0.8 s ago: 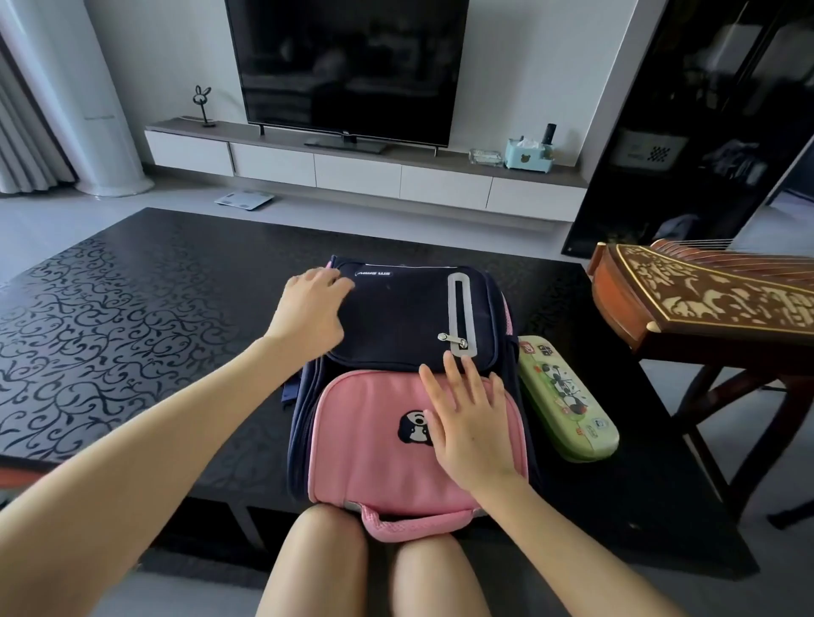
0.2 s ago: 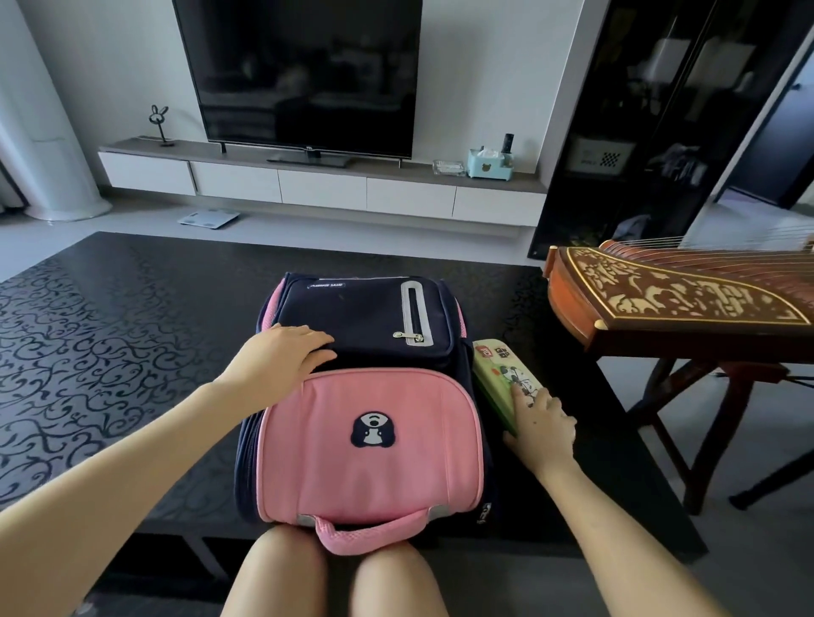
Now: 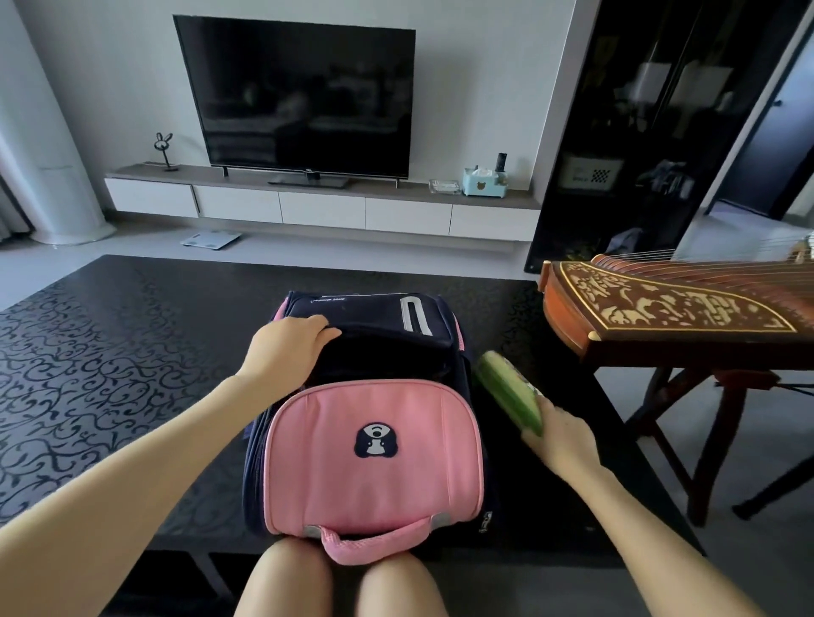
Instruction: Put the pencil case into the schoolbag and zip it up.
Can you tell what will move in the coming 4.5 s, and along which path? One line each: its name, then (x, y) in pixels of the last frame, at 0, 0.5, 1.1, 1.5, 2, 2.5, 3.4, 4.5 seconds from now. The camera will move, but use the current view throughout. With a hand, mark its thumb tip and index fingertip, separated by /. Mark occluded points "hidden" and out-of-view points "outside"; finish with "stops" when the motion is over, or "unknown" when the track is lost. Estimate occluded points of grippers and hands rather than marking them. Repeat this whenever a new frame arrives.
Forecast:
green cartoon pencil case: (516, 397) (529, 372) (359, 362) (362, 369) (355, 370) (356, 365) hidden hidden
left hand: (333, 321)/(319, 332) (338, 289)/(314, 313) (338, 310)/(318, 328) (340, 335)/(321, 353) (288, 366)/(294, 345) (274, 364)/(288, 347) (295, 387)/(294, 410) (246, 398)/(292, 365)
right hand: (523, 428)/(539, 394) (563, 422)/(571, 360) (416, 388)/(398, 353) (388, 378)/(387, 316) (298, 383)/(319, 336) (306, 390)/(312, 342) (350, 387)/(341, 357) (441, 374)/(451, 377)

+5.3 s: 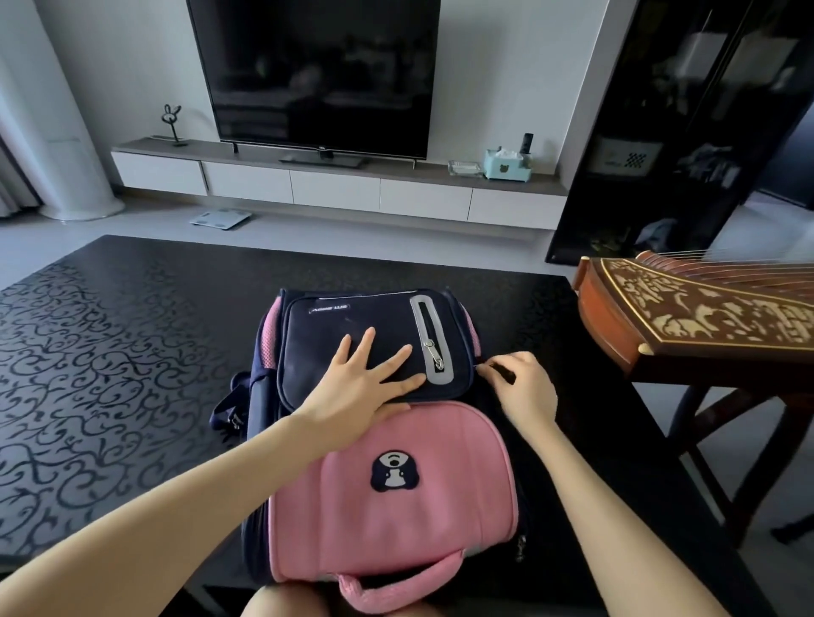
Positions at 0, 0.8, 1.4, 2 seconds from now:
navy and pink schoolbag: (382, 430) (424, 413) (454, 378) (569, 295)
left hand: (406, 394)/(406, 384) (428, 466)/(424, 494) (380, 408)/(353, 335) (497, 369)/(512, 312)
right hand: (478, 365)/(484, 365) (533, 420)/(582, 401) (561, 390)/(611, 359) (690, 252)/(686, 255)

